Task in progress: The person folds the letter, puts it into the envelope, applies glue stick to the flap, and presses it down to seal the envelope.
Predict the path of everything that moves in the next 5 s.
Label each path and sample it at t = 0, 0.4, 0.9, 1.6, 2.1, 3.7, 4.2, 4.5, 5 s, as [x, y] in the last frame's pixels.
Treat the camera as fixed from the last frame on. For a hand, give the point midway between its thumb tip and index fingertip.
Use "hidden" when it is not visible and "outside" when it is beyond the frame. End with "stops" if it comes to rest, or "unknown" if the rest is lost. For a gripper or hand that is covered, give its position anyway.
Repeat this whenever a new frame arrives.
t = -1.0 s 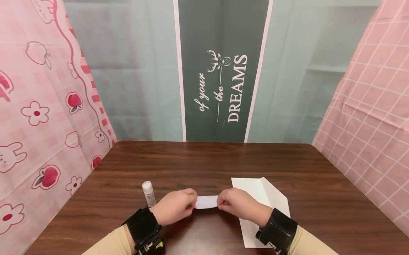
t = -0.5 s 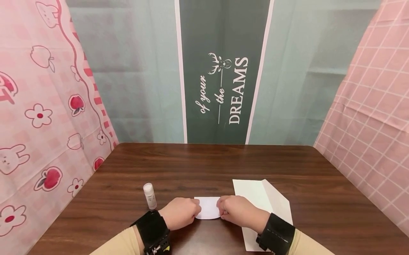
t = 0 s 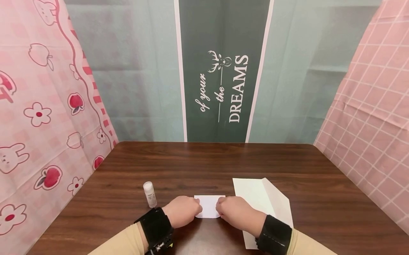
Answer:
left hand: [198, 217] [206, 209] [210, 207] [211, 205] [211, 205] [208, 206] [207, 210] stops
right hand: [226, 218] [220, 214] [214, 214] [212, 207] stops

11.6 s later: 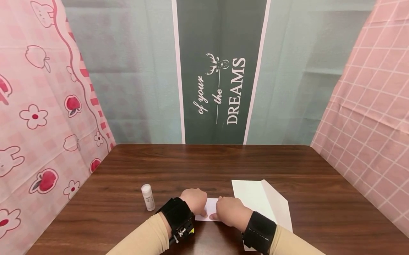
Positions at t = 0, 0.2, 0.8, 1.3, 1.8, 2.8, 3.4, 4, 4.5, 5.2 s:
right hand: [220, 217] [221, 219] [221, 219] [222, 218] [223, 218] [223, 219] [229, 204] [240, 196] [254, 195] [268, 196]

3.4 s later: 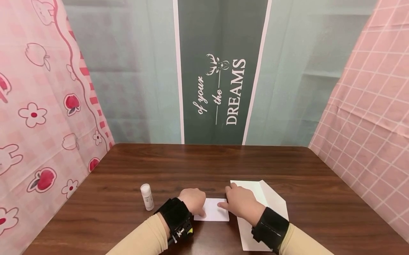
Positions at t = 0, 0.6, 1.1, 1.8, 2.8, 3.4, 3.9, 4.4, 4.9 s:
folded white letter: [211, 210] [211, 210] [211, 210] [211, 210] [211, 211] [211, 211] [213, 210] [218, 212] [220, 214]
white envelope: [259, 212] [259, 212] [260, 213] [261, 214] [261, 214] [260, 215] [260, 211] [262, 202] [259, 201]
left hand: [204, 216] [204, 216] [204, 216] [205, 216] [204, 217] [205, 217] [206, 217] [212, 219] [212, 219]
right hand: [228, 204] [239, 196] [253, 196] [266, 197] [276, 202] [278, 203] [280, 199] [285, 189] [280, 188]

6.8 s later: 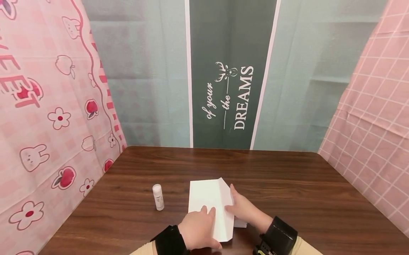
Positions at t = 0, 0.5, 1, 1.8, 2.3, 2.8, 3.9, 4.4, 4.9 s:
folded white letter: [240, 221] [232, 219] [242, 211] [259, 211] [266, 208] stops
left hand: [221, 232] [217, 233] [218, 235] [224, 241] [226, 241] [226, 241] [222, 241] [225, 244] [222, 246]
right hand: [233, 199] [231, 203] [245, 206] [259, 205] [244, 202] [229, 217] [230, 224] stops

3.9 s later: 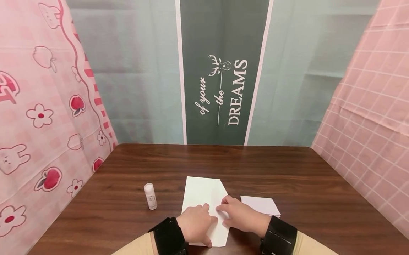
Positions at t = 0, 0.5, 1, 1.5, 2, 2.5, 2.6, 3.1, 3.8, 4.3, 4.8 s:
folded white letter: [260, 205] [260, 205] [260, 205] [260, 205] [260, 205] [260, 205] [260, 205] [260, 205] [261, 207] [262, 209] [263, 214]
left hand: [216, 240] [219, 243] [216, 246] [217, 246] [219, 245] [221, 243] [221, 241] stops
right hand: [224, 222] [225, 222] [224, 222] [224, 222] [224, 222] [224, 222] [224, 221] [228, 208] [256, 198] [263, 209] [265, 211]

